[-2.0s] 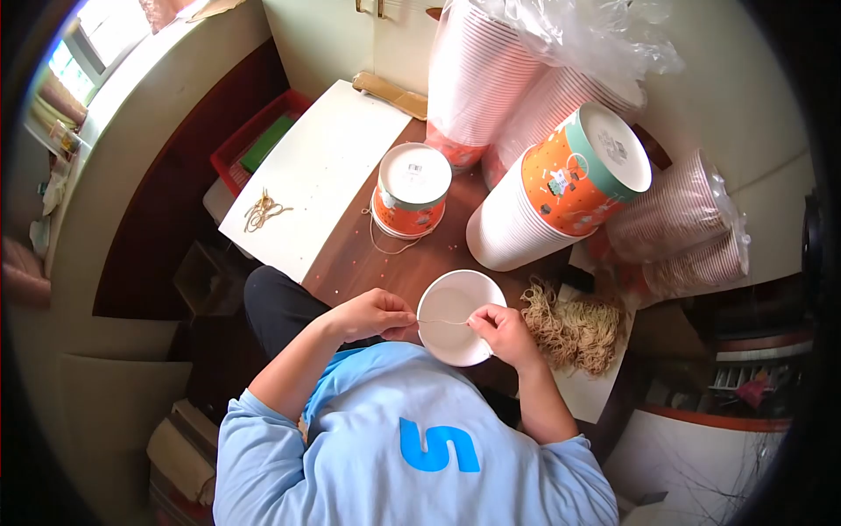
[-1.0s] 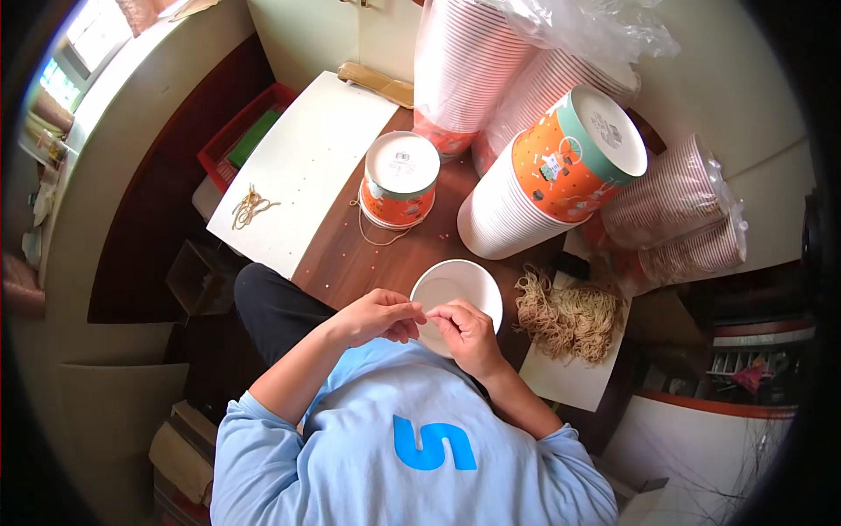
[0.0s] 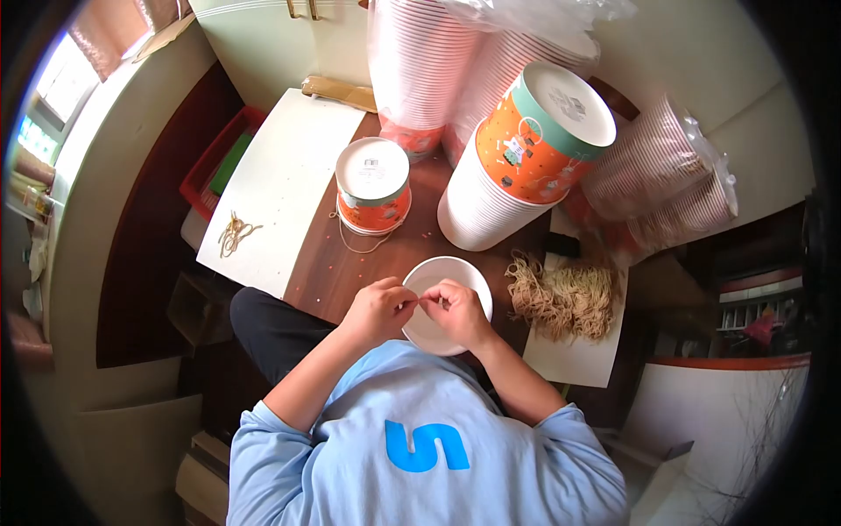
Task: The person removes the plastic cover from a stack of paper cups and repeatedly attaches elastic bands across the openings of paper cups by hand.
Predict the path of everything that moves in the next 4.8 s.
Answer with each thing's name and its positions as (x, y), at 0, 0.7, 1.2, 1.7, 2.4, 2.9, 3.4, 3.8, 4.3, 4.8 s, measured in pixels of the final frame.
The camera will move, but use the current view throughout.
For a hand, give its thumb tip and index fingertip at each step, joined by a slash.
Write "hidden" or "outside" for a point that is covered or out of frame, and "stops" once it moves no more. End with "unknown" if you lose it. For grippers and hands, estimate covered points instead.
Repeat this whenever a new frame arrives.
orange and teal paper cup: (445, 304) (444, 306) (449, 306) (450, 306) (452, 305) (442, 278) (446, 281) (442, 282) (437, 284) (412, 263)
beige elastic string: (419, 300) (419, 273) (420, 275) (420, 276) (409, 288) (425, 315) (454, 274) (420, 310) (436, 290) (411, 293)
left hand: (412, 305)/(413, 298) (407, 273)/(410, 266) (407, 281)/(416, 272) (407, 281)/(415, 273) (402, 289)/(404, 289) (396, 313)/(402, 313) (418, 322)/(421, 317) (405, 322)/(407, 320) (393, 322)/(390, 320) (405, 321)/(401, 317)
right hand: (423, 302)/(424, 298) (424, 277)/(426, 277) (426, 277)/(429, 281) (424, 278)/(427, 283) (410, 295)/(416, 289) (430, 332)/(435, 319) (416, 313)/(418, 305) (425, 320)/(424, 314) (408, 331)/(413, 332) (415, 319)/(412, 317)

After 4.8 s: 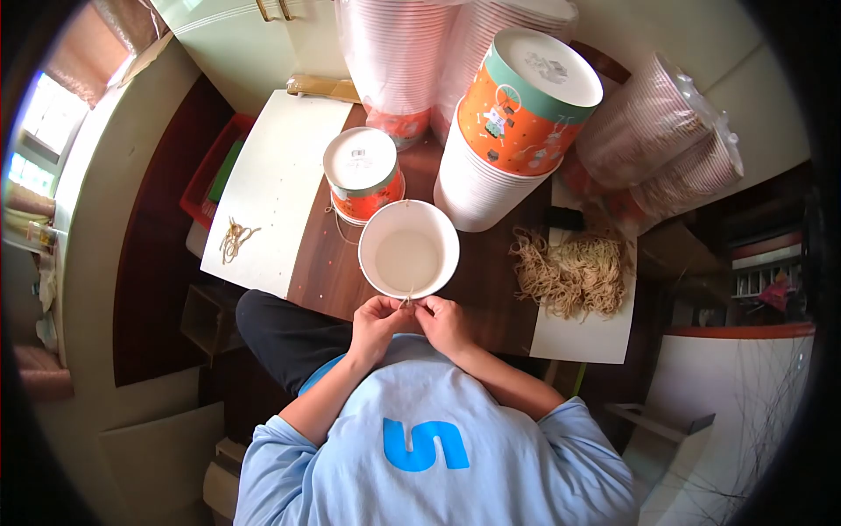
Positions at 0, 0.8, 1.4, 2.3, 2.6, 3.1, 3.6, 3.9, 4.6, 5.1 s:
orange and teal paper cup: (409, 250) (409, 252) (408, 253) (410, 251) (409, 252) (405, 251) (402, 266) (395, 270) (361, 257) (345, 158)
beige elastic string: (409, 280) (407, 264) (406, 262) (405, 258) (406, 260) (398, 270) (396, 267) (390, 276) hidden hidden
left hand: (406, 309)/(401, 306) (405, 313)/(402, 306) (402, 311)/(400, 308) (398, 306)/(400, 304) (398, 305)/(400, 305) (395, 316)/(396, 317) (394, 314)/(391, 316) (391, 304)/(395, 299) (291, 304)/(293, 271) (336, 206)/(276, 142)
right hand: (415, 306)/(412, 305) (414, 304)/(407, 307) (415, 304)/(407, 303) (412, 301)/(405, 300) (412, 300)/(408, 297) (419, 315)/(420, 307) (408, 319)/(413, 316) (405, 324)/(409, 311) (420, 257)/(410, 229) (385, 178)/(384, 128)

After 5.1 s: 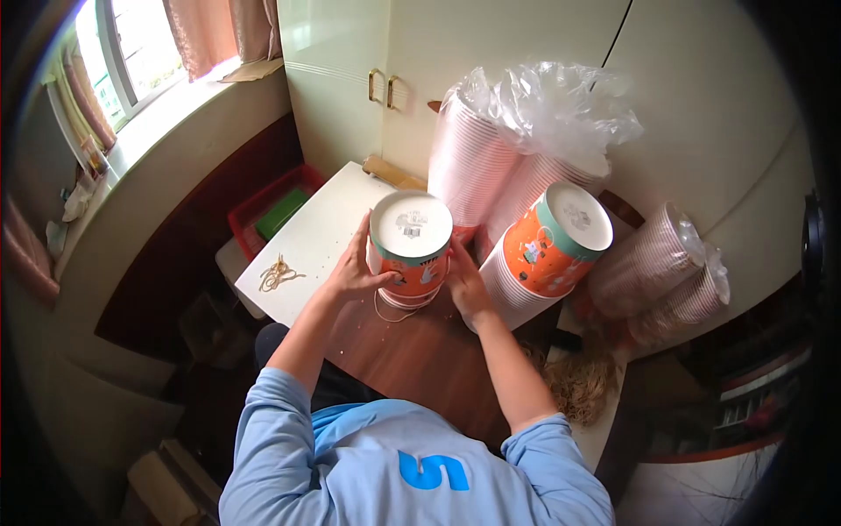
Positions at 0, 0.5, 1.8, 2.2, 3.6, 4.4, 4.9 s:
orange and teal paper cup: (410, 246) (416, 269) (426, 266) stops
orange and teal paper cup: (556, 239) (556, 239) hidden hidden (443, 369) stops
beige elastic string: hidden hidden hidden hidden (599, 346) (477, 378) (445, 366)
left hand: (397, 281)/(366, 214) (391, 305)/(376, 269) unknown
right hand: (441, 272)/(450, 234) (467, 295)/(471, 282) unknown

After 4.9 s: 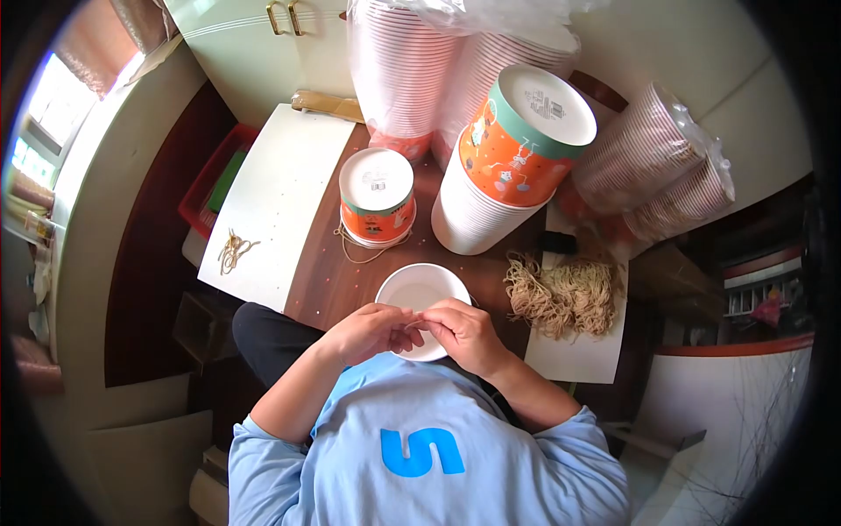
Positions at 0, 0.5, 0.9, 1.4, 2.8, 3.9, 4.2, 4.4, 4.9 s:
orange and teal paper cup: (423, 310) (423, 310) (423, 310) (423, 310) (423, 313) (439, 283) stops
beige elastic string: (419, 317) (423, 325) (422, 325) (422, 336) (390, 283) (400, 318) (409, 320) (412, 321) (418, 322)
left hand: (409, 313)/(422, 328) (409, 323)/(417, 333) (411, 325)/(416, 333) (412, 342)/(411, 340) (381, 288)/(387, 279) (389, 324)/(396, 329) (403, 340)/(405, 340) (403, 337)/(404, 332) (407, 335)/(413, 324)
right hand: (427, 324)/(423, 313) (433, 324)/(431, 318) (432, 327)/(429, 318) (428, 337)/(426, 333) (392, 283)/(395, 288) (403, 346)/(403, 345) (406, 332)/(409, 333) (409, 333)/(410, 334) (414, 336)/(417, 334)

